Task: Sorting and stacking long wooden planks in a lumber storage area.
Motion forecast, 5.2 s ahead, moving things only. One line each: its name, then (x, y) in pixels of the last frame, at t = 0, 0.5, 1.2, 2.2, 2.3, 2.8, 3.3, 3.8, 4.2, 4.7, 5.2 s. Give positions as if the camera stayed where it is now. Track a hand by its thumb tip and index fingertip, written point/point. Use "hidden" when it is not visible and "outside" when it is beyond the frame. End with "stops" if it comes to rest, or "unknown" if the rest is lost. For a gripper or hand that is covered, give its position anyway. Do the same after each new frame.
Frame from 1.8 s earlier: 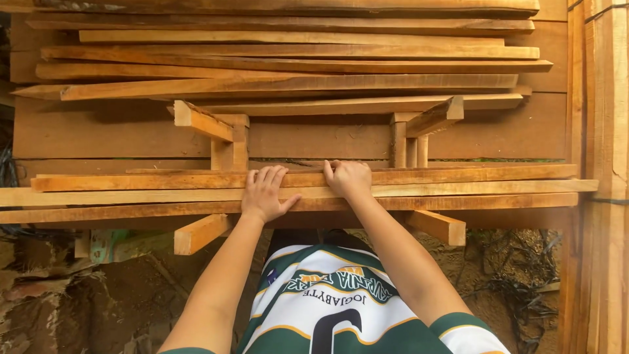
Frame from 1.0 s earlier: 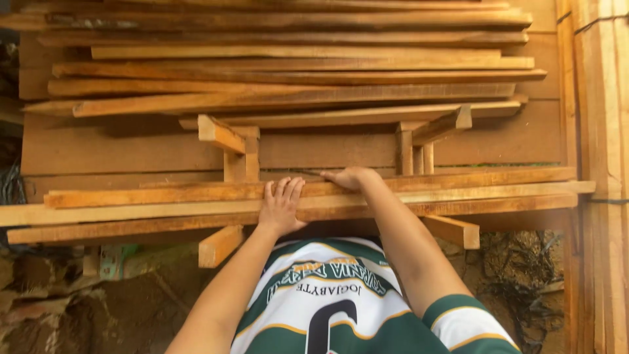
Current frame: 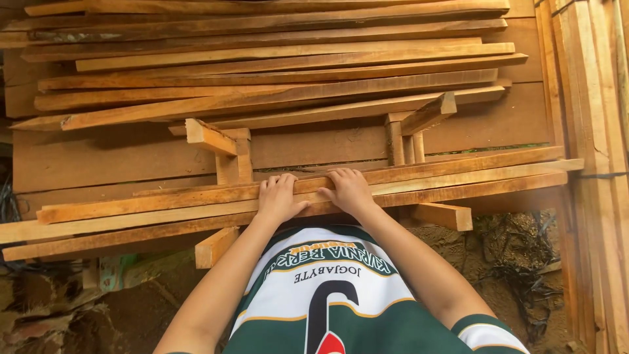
left hand: (305, 204)/(295, 181) (303, 200)/(290, 175) (308, 208)/(295, 178) (300, 224)/(294, 176) (299, 223)/(294, 177) (302, 219)/(294, 172) (311, 206)/(294, 181) (309, 205)/(295, 181) (308, 206)/(293, 180) (312, 225)/(295, 180) (295, 220)/(297, 181)
right hand: (321, 189)/(327, 176) (324, 194)/(327, 180) (313, 193)/(317, 177) (306, 168)/(330, 180) (305, 168)/(331, 178) (312, 168)/(320, 166) (321, 187)/(326, 174) (317, 193)/(323, 179) (314, 193)/(320, 178) (312, 178)/(322, 176) (308, 174)/(327, 182)

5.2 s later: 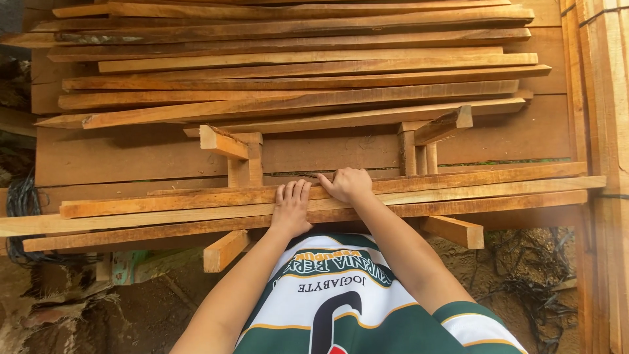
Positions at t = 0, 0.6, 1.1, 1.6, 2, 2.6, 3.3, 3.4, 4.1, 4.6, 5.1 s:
orange-brown wooden plank: (322, 192) (313, 192) (314, 186) (313, 157) (309, 164) (307, 167) (312, 162) (308, 161) (323, 160) (308, 162) (381, 144)
long pale wooden plank: (305, 206) (305, 206) (305, 200) (305, 171) (303, 178) (301, 180) (310, 175) (308, 174) (322, 172) (312, 177) (389, 156)
rough darker brown wooden plank: (307, 217) (297, 217) (297, 212) (297, 184) (295, 190) (293, 192) (304, 188) (303, 186) (314, 184) (306, 190) (386, 169)
left hand: (304, 223)/(308, 184) (286, 228)/(287, 235) (284, 197)/(273, 210) (296, 199)/(281, 198) (313, 201)/(309, 152) (312, 203)/(312, 158) (376, 171)/(357, 151) (379, 171)/(366, 151) (367, 197)/(373, 147) (356, 194)/(363, 150) (480, 164)/(477, 149)
right hand: (319, 178)/(338, 187) (383, 218)/(373, 227) (396, 184)/(384, 202) (376, 171)/(374, 186) (339, 204)/(341, 154) (337, 202)/(339, 155) (421, 171)/(392, 182) (420, 167)/(391, 173) (427, 144)/(403, 168) (412, 177)/(407, 173) (565, 165)/(557, 174)

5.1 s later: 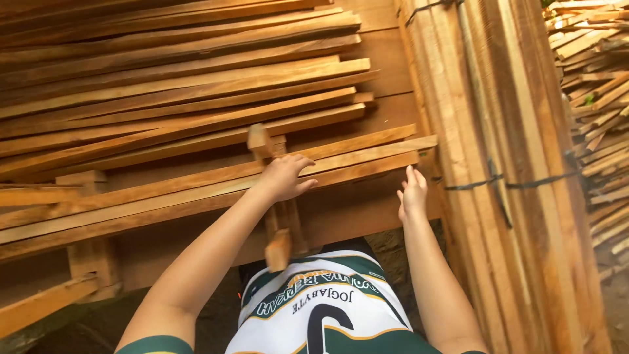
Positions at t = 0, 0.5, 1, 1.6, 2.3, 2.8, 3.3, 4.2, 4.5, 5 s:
orange-brown wooden plank: (211, 177) (241, 174) (238, 180) (242, 174) (239, 175) (236, 174) (225, 169) (211, 173) (215, 172) (227, 166)
long pale wooden plank: (218, 189) (251, 186) (236, 193) (242, 187) (232, 191) (236, 187) (225, 184) (218, 182) (218, 179) (218, 175)
rough darker brown wooden plank: (211, 204) (244, 200) (237, 206) (238, 203) (233, 206) (239, 201) (227, 198) (220, 195) (220, 192) (220, 189)
left hand: (312, 182)/(312, 166) (346, 190)/(341, 142) (349, 193)/(340, 146) (345, 192)/(341, 146) (344, 193)/(338, 145) (348, 192)/(332, 147) (348, 189)/(335, 144) (348, 191)/(336, 145) (351, 189)/(341, 142) (365, 182)/(362, 136)
right hand: (409, 165)/(417, 172) (431, 147)/(435, 148) (397, 154)/(396, 160) (387, 154)/(401, 150) (403, 129)/(402, 144) (394, 128)/(389, 129) (364, 117)/(362, 137) (335, 151)/(335, 154) (345, 145)/(345, 149) (363, 137)/(361, 142)

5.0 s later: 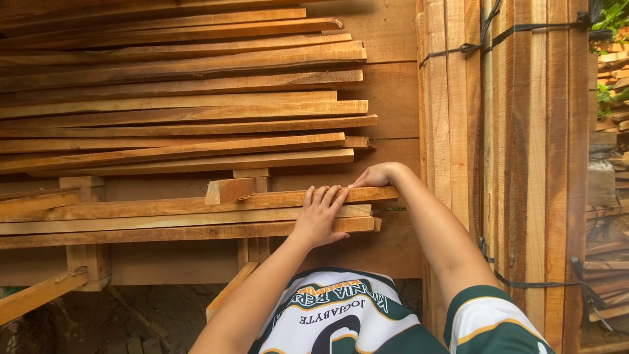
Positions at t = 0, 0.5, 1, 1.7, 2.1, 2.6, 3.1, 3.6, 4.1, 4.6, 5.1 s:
orange-brown wooden plank: (204, 205) (220, 210) (207, 222) (193, 218) (198, 212) (196, 213) (201, 219) (198, 220) (205, 218) (209, 218) (212, 218)
long pale wooden plank: (189, 219) (203, 225) (203, 235) (195, 233) (199, 228) (195, 229) (201, 232) (197, 233) (204, 232) (207, 231) (211, 231)
rough darker brown wooden plank: (189, 233) (202, 239) (202, 248) (197, 247) (200, 242) (198, 243) (205, 245) (197, 244) (205, 245) (209, 245) (212, 244)
left hand: (342, 238)/(346, 190) (334, 239)/(332, 193) (321, 243)/(312, 199) (331, 247)/(320, 200) (337, 244)/(328, 198) (337, 240)/(327, 196) (331, 240)/(328, 198) stops
right hand: (354, 184)/(355, 185) (396, 190)/(416, 185) (353, 196)/(358, 200) (369, 195)/(372, 202) (394, 183)/(380, 193) (373, 186)/(372, 200) (385, 221)/(378, 220) (373, 221)/(368, 223) (381, 219)/(376, 222) stops

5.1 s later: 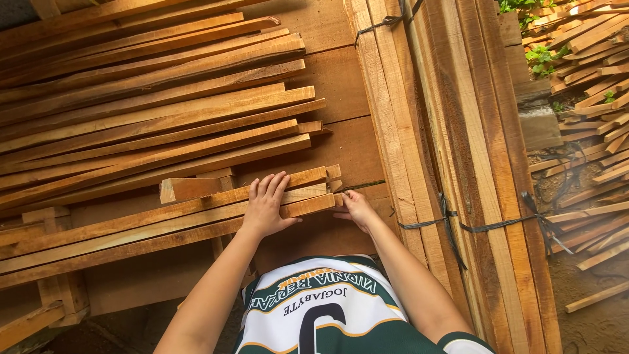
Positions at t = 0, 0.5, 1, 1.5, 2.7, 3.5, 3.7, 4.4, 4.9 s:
long pale wooden plank: (167, 226) (168, 227) (161, 228) (160, 229) (159, 228) (163, 235) (161, 237) (173, 231) (165, 231)
rough darker brown wooden plank: (170, 239) (171, 241) (164, 242) (163, 242) (161, 242) (165, 250) (164, 252) (166, 249) (159, 250)
left hand: (296, 222)/(288, 176) (295, 223)/(287, 176) (299, 222)/(292, 176) (294, 188)/(289, 175) (306, 208)/(291, 174) (295, 225)/(285, 187) stops
right hand: (344, 193)/(338, 195) (347, 193)/(344, 195) (338, 173)/(337, 172) (335, 186)/(325, 169) (334, 181)/(337, 156) (335, 194)/(337, 186) (336, 194)/(340, 185) (363, 178)/(355, 179) (356, 150)/(335, 168)

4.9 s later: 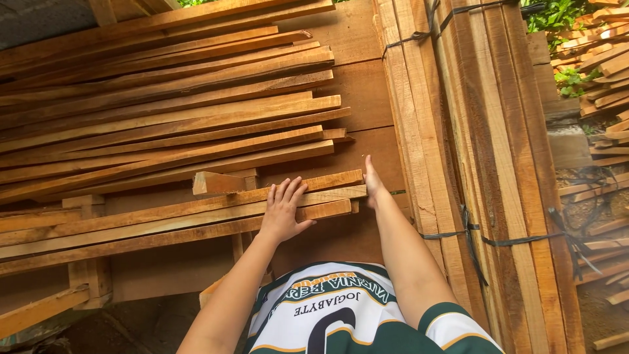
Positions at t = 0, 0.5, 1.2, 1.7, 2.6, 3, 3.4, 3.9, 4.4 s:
left hand: (309, 224)/(306, 185) (307, 225)/(304, 186) (305, 227)/(302, 188) (305, 226)/(302, 188) (307, 191)/(305, 179) (319, 205)/(313, 194) (316, 220)/(312, 194) (323, 222)/(323, 196) (328, 221)/(329, 200)
right hand: (372, 156)/(350, 174) (372, 157)/(357, 173) (351, 207)/(350, 207) (361, 203)/(359, 201) (354, 166)/(344, 171) stops

